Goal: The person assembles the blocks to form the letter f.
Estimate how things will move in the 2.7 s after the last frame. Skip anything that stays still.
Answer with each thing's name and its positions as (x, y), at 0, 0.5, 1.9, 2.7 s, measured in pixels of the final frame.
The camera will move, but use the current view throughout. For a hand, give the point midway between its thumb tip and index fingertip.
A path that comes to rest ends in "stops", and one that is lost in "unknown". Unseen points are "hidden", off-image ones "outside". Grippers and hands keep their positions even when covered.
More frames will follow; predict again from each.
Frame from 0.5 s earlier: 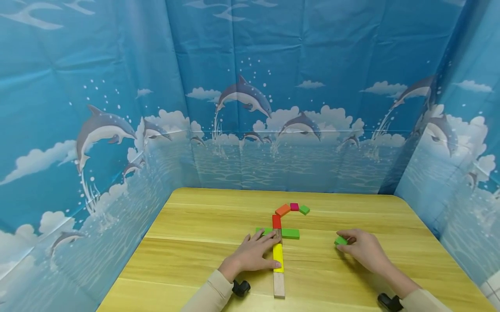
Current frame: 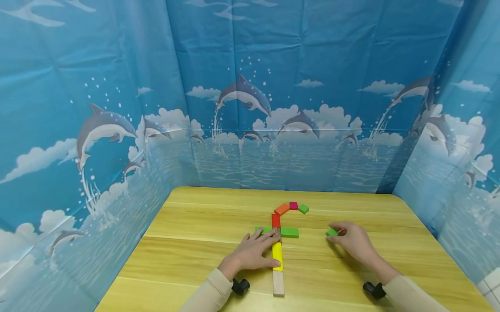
small green block: (332, 232) (325, 226) (310, 214) (310, 213)
right hand: (336, 231) (330, 225) (315, 215) (315, 214)

